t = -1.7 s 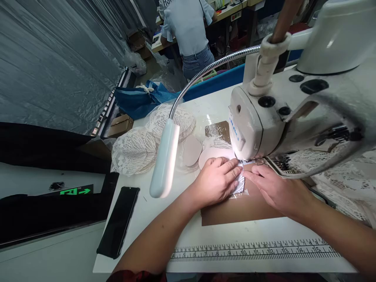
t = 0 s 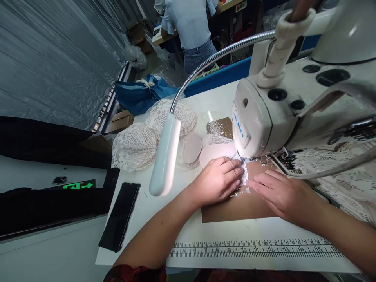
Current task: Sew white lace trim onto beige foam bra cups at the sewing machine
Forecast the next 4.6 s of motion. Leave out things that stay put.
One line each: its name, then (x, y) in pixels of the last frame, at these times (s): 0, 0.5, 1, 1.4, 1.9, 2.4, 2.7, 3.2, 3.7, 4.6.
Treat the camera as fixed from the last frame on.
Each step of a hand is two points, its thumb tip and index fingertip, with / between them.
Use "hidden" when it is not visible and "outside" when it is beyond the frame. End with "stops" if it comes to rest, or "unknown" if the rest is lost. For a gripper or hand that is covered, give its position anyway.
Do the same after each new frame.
beige foam cup with white lace: (223, 163) (223, 160) (218, 155) (216, 154) (227, 177) (225, 175) (223, 169) (219, 161) (212, 155) (236, 215)
left hand: (242, 183)/(245, 171) (240, 179)/(243, 166) (236, 172)/(242, 164) (235, 171)/(239, 159) (243, 187)/(237, 176) (247, 190)/(245, 170) (239, 179)/(243, 167) (229, 174)/(238, 163) (224, 166)/(230, 153) (234, 203)/(231, 169)
right hand: (265, 189)/(248, 185) (263, 183)/(245, 177) (259, 171)/(243, 164) (264, 175)/(246, 166) (267, 175)/(253, 170) (260, 191)/(254, 188) (259, 185)/(249, 179) (254, 181)/(244, 171) (260, 178)/(246, 166) (296, 193)/(287, 185)

